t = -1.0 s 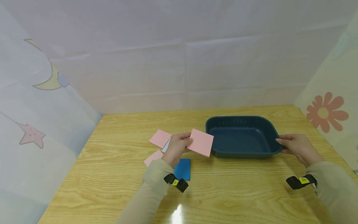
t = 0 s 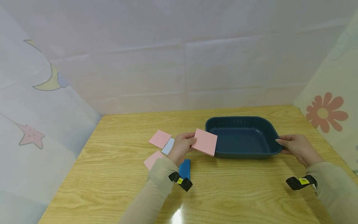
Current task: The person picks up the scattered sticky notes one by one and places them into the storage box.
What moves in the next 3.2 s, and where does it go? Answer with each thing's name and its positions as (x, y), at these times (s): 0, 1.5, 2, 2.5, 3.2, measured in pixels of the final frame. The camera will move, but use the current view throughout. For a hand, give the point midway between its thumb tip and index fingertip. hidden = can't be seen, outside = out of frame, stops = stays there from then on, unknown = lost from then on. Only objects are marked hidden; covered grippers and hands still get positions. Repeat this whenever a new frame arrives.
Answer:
pink sticky note pad: (204, 142) (215, 144) (217, 141) (219, 139) (221, 136)
left hand: (200, 136) (214, 133) (215, 131) (217, 129) (220, 126)

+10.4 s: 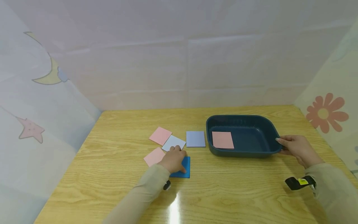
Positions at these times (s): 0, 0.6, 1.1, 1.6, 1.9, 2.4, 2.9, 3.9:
bright blue sticky note pad: (180, 167) (180, 169) (180, 169) (181, 168) (183, 167) (185, 167) (189, 165) (192, 162)
left hand: (190, 166) (189, 167) (191, 165) (190, 160) (191, 158) (195, 156) (197, 152) (200, 149)

